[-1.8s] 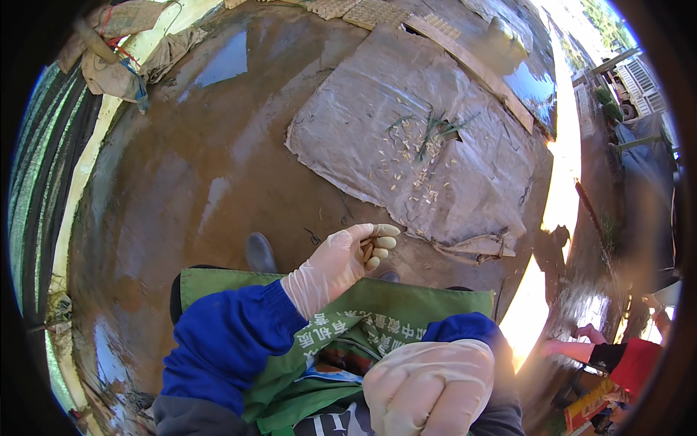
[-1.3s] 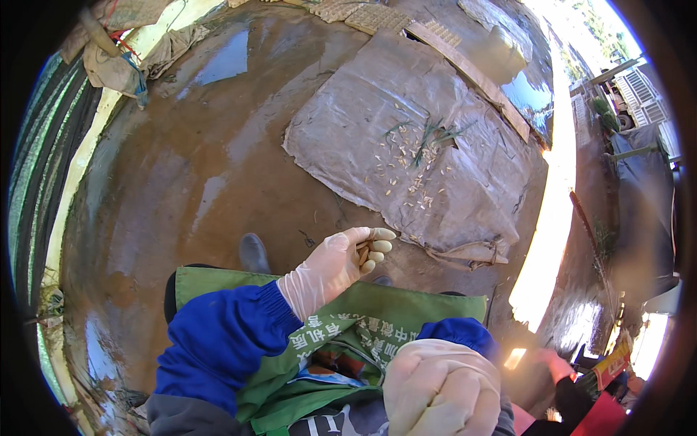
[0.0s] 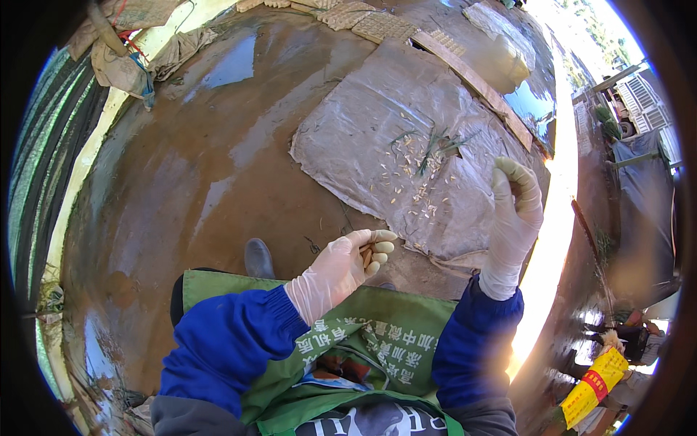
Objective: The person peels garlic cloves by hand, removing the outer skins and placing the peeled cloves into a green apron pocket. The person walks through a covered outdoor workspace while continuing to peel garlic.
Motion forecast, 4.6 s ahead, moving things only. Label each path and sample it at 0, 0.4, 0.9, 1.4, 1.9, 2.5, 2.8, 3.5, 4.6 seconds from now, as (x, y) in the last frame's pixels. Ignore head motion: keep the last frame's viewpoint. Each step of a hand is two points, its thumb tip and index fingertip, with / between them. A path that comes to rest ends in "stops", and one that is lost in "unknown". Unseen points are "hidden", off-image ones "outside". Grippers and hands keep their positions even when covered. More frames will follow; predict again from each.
handful of small pale seeds or cloves: (366, 256) (365, 238) (364, 242) (364, 247) (368, 258) stops
left hand: (368, 231)/(391, 237) (345, 207)/(383, 207) (346, 209)/(386, 216) (352, 219)/(376, 221) (371, 234)/(394, 239) (372, 234)/(392, 240) unknown
right hand: (488, 174)/(497, 163) (424, 208)/(423, 197) (379, 243)/(375, 234) (376, 243)/(374, 234) (379, 358)/(372, 335) (454, 432)/(434, 435) (461, 432)/(442, 430) outside outside

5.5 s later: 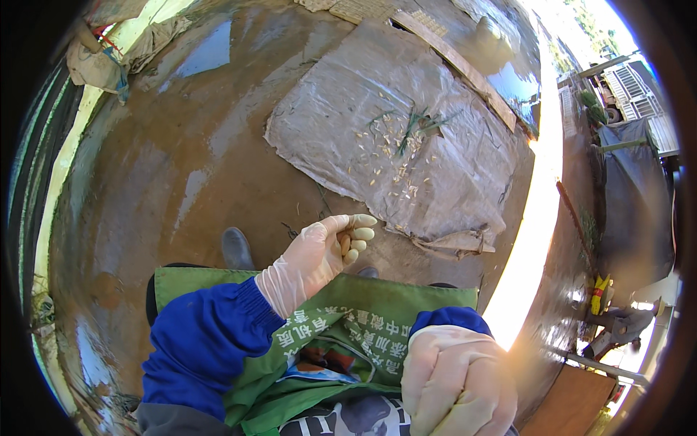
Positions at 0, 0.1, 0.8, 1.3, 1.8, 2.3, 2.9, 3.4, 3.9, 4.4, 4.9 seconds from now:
handful of small pale seeds or cloves: (344, 243) (344, 242) (343, 243) (340, 234) (333, 227) (334, 234) stops
left hand: (348, 219)/(370, 222) (348, 217)/(370, 222) (345, 216)/(368, 220) (327, 200)/(361, 205) (325, 202)/(357, 200) (329, 213)/(351, 212) (331, 213)/(349, 214) (331, 209)/(347, 211) (340, 216)/(361, 220) stops
right hand: outside outside (477, 310)/(479, 304) (446, 156)/(447, 145) (356, 242)/(350, 234) (352, 239)/(348, 232) (355, 239)/(351, 228) (364, 235)/(355, 221) (400, 350)/(384, 337) outside outside

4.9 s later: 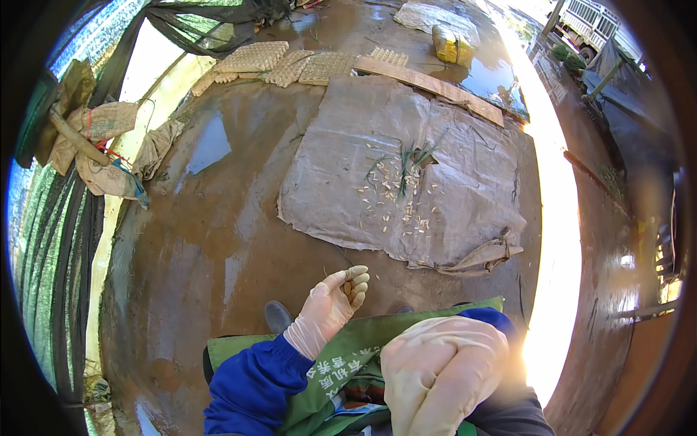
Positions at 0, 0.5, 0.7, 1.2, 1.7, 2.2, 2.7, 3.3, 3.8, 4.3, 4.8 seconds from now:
handful of small pale seeds or cloves: (346, 290) (346, 289) (347, 289) (347, 289) (347, 287) (347, 287) (348, 288) (348, 286) (346, 286) (342, 280) (339, 277)
single pale seed or clove: hidden hidden hidden hidden hidden hidden hidden (422, 415) (357, 226) hidden hidden
left hand: (343, 272)/(362, 269) (342, 272)/(361, 269) (342, 272)/(361, 269) (342, 272)/(361, 269) (343, 272)/(361, 269) (343, 271)/(361, 269) (343, 271)/(362, 268) (344, 270)/(363, 268) (342, 269)/(361, 265) (328, 262)/(355, 255) (316, 254)/(348, 246)
right hand: outside outside outside outside outside outside outside (423, 353)/(418, 361) (368, 220)/(361, 217) (413, 182)/(411, 173) (349, 269)/(340, 263)

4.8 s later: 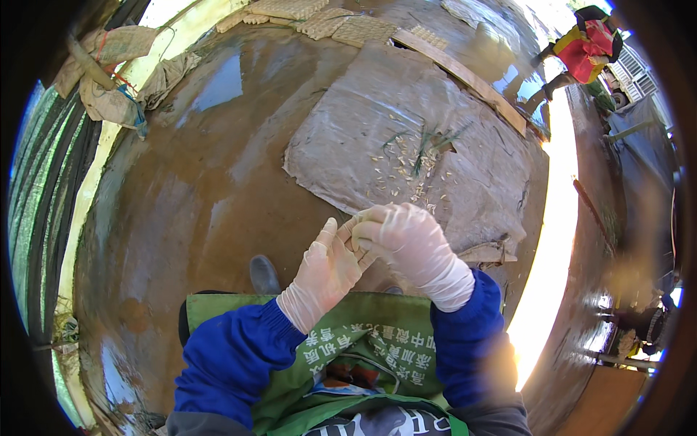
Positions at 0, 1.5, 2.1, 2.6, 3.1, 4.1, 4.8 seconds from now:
left hand: (332, 216)/(371, 215) (343, 237)/(361, 238) stops
right hand: (368, 239)/(361, 231) (521, 414)/(537, 408) outside outside outside outside outside

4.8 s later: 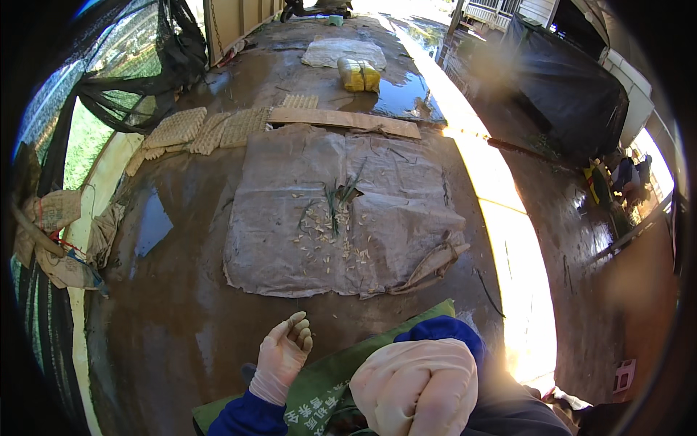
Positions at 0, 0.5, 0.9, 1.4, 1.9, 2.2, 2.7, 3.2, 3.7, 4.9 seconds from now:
single pale seed or clove: hidden hidden hidden hidden hidden hidden (407, 306) (334, 200) hidden hidden
right hand: outside outside outside outside outside outside (372, 295)/(374, 287) (341, 200)/(342, 191) (337, 204)/(336, 198) (374, 413)/(372, 407)

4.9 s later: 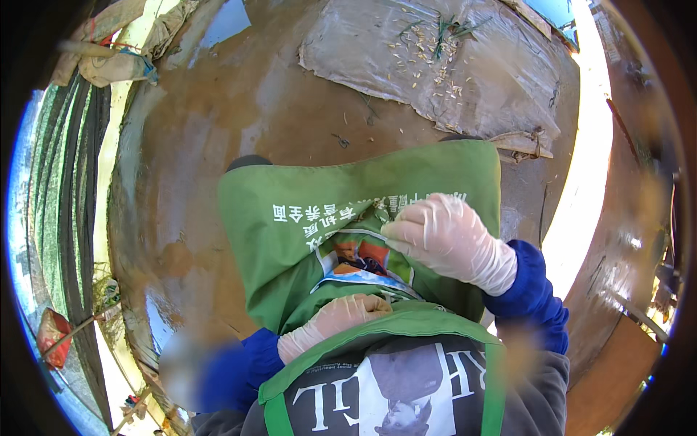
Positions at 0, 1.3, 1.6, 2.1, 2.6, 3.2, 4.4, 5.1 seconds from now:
handful of small pale seeds or cloves: hidden hidden hidden hidden hidden hidden (343, 271) (268, 104)
left hand: (384, 319)/(390, 311) (354, 307)/(352, 290) (323, 270)/(321, 262) (324, 263)/(321, 259) (321, 255)/(316, 255) (335, 256)/(332, 249) (321, 268)/(330, 256) (240, 79)/(264, 61)
right hand: (396, 239)/(400, 230) (358, 238)/(326, 222) (358, 255)/(328, 237) (335, 251)/(327, 242) (353, 255)/(343, 242) (323, 250)/(323, 250) (350, 278)/(338, 274) (275, 106)/(257, 107)

